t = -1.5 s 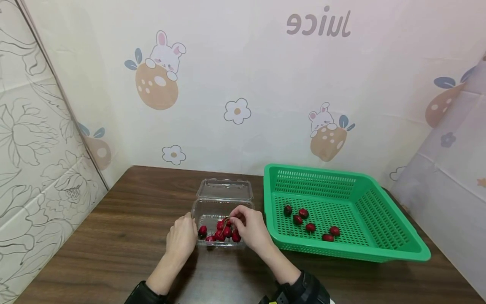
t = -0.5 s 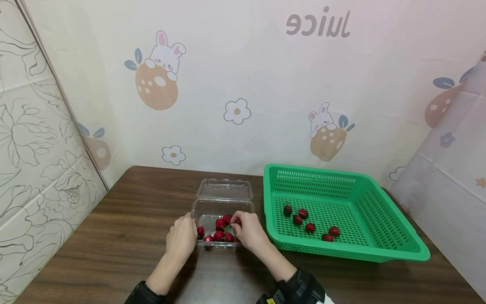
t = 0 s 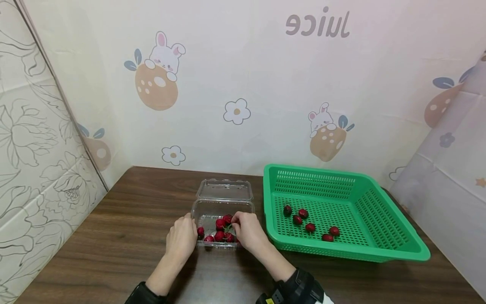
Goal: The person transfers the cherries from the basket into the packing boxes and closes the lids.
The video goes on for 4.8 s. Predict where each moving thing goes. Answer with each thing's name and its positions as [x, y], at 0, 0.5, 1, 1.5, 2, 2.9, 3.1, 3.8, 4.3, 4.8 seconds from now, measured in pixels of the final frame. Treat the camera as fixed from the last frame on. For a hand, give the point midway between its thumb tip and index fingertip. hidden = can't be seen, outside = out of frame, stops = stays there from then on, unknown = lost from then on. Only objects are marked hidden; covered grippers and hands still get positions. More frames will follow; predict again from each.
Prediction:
right hand: [239, 225] [237, 221] [241, 220] [255, 220] [274, 218] [292, 221] [294, 225] [297, 235] [298, 238] [299, 238]

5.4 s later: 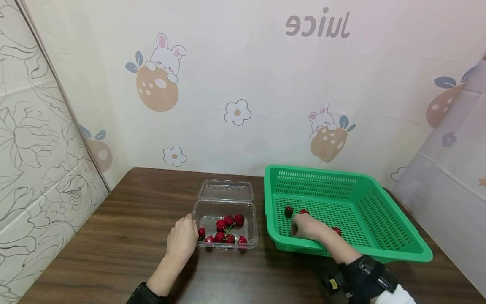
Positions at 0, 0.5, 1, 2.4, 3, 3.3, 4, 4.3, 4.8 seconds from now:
pair of red cherries on stems: hidden hidden [283, 230] [287, 209] [285, 206] [280, 203] [258, 199] [248, 200] [236, 197]
right hand: [302, 240] [297, 234] [297, 226] [301, 209] [296, 204] [295, 202] [272, 199] [262, 198] [250, 198]

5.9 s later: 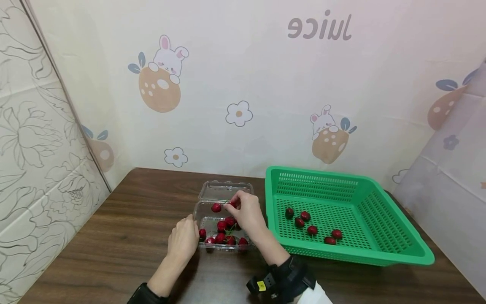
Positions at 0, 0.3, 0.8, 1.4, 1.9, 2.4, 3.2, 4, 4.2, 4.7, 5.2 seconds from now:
pair of red cherries on stems: [224, 206] [222, 210] [217, 215] [211, 221] [207, 223] stops
right hand: [234, 207] [231, 211] [226, 217] [222, 224] [220, 229] [221, 230] [225, 229] [241, 232] [247, 232] [260, 231] [275, 229]

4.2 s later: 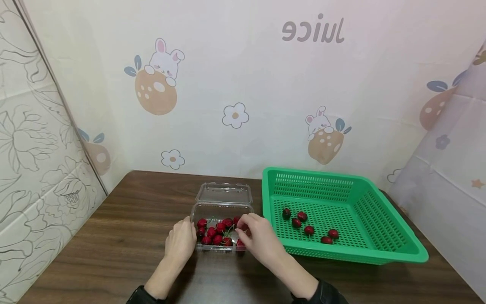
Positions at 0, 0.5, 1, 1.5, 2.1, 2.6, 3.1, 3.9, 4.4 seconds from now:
right hand: [244, 233] [257, 231] [272, 229] [288, 225] [303, 223] [311, 222] [311, 225] [312, 232] [313, 235]

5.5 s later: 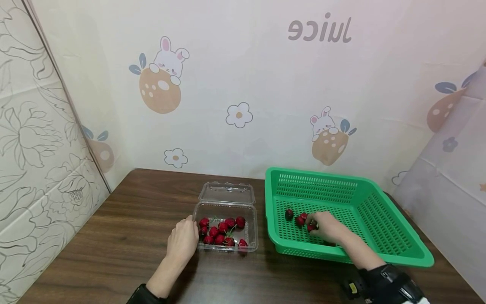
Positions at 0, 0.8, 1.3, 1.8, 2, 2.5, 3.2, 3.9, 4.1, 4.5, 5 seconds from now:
pair of red cherries on stems: [306, 224] [305, 215] [309, 205] [312, 198] [308, 196] [297, 196] [281, 200] [256, 209] [250, 211] [241, 216] [237, 218]
right hand: [315, 232] [316, 219] [319, 208] [321, 202] [318, 201] [307, 202] [289, 208] [264, 217] [256, 220] [247, 224] [243, 224]

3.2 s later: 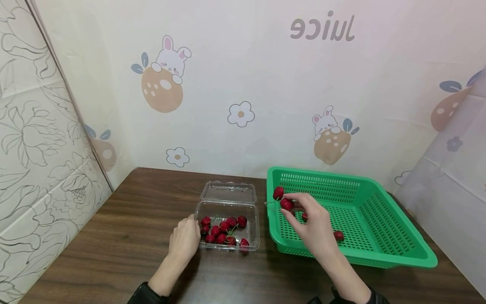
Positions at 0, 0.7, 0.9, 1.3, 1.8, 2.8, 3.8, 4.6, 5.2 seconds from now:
pair of red cherries on stems: [283, 199] [257, 209] [251, 211] [242, 216] [239, 218] [236, 221] [236, 225] stops
right hand: [291, 207] [265, 216] [258, 219] [248, 223] [245, 223] [241, 225] [243, 232] [242, 234] [239, 230]

